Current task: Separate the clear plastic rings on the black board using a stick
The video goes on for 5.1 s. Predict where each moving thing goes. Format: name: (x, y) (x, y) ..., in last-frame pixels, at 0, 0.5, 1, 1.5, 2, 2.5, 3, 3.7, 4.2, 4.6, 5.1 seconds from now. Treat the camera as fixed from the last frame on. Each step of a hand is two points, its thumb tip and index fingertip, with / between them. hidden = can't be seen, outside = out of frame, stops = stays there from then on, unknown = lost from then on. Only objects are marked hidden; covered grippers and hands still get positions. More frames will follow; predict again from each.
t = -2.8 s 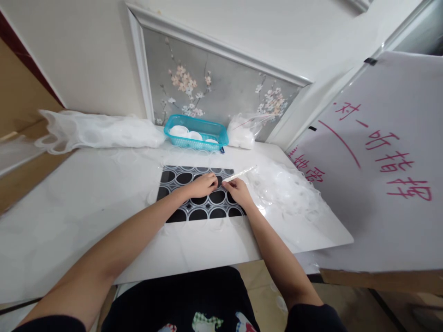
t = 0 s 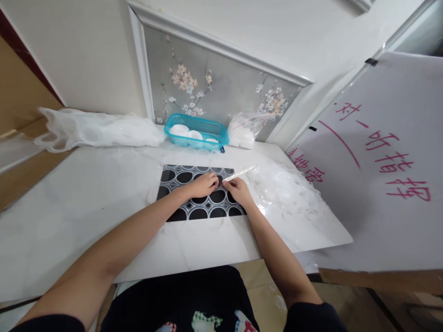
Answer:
white stick tool: (239, 173) (239, 173) (240, 174) (240, 175) (238, 183) (239, 186) stops
right hand: (223, 182)/(225, 187) (223, 181)/(226, 187) (222, 182)/(225, 190) (223, 182)/(226, 189) (226, 182)/(230, 189) (226, 180)/(233, 189) (225, 178)/(227, 176) (227, 175)/(225, 175) (226, 176)/(224, 176) stops

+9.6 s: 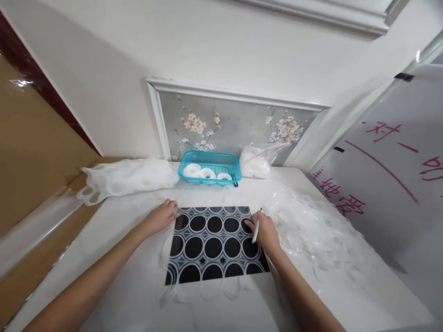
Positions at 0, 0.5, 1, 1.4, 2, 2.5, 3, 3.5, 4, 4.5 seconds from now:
white stick tool: (257, 227) (255, 209) (233, 230) (209, 232) (211, 238) (210, 241) (211, 259) (232, 247) (234, 251) (265, 241)
sheet of clear plastic rings: (214, 243) (217, 226) (210, 220) (213, 225) (215, 224) (216, 225) (214, 226) (217, 222) (219, 222) (219, 220)
left hand: (180, 211)/(179, 211) (178, 197)/(179, 200) (173, 266)/(182, 267) (175, 274)/(183, 265) (178, 275)/(185, 263) (180, 275)/(185, 263) (179, 273)/(186, 263) (194, 290)/(195, 281) (203, 292)/(199, 277) (204, 290)/(202, 278)
right hand: (248, 218)/(252, 221) (258, 205)/(254, 203) (221, 216)/(211, 214) (185, 248)/(186, 253) (187, 254)/(187, 259) (186, 254)/(186, 259) (199, 231)/(193, 233) (208, 255)/(206, 256) (208, 258)/(204, 259) (235, 228)/(232, 229)

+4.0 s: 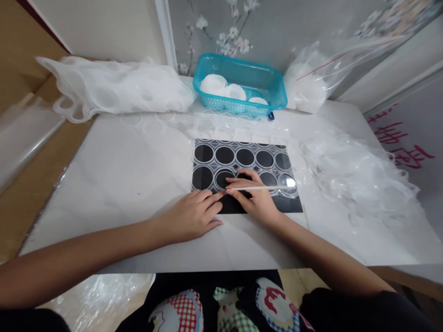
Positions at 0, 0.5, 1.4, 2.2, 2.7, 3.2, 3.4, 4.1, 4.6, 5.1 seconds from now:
white stick tool: (262, 188) (314, 180) (270, 212) (310, 187) (428, 162) (370, 179) outside (336, 185) (319, 200) outside
sheet of clear plastic rings: (240, 157) (245, 154) (248, 153) (245, 154) (250, 154) (250, 153) (255, 152) (247, 153) stops
left hand: (223, 221)/(217, 208) (225, 220)/(222, 210) (243, 218)/(238, 206) (263, 216)/(258, 203) (261, 217)/(256, 206) (276, 207)/(273, 188) (272, 209)/(269, 188) (280, 215)/(280, 197) (284, 215)/(282, 197) (284, 221)/(286, 202)
right hand: (228, 192)/(223, 193) (269, 164)/(262, 164) (263, 176)/(254, 177) (275, 185)/(271, 187) (338, 157)/(324, 154) (329, 161)/(320, 165) (407, 124)/(391, 128) (297, 183)/(291, 186) (292, 191)/(284, 191) (374, 136)/(357, 139)

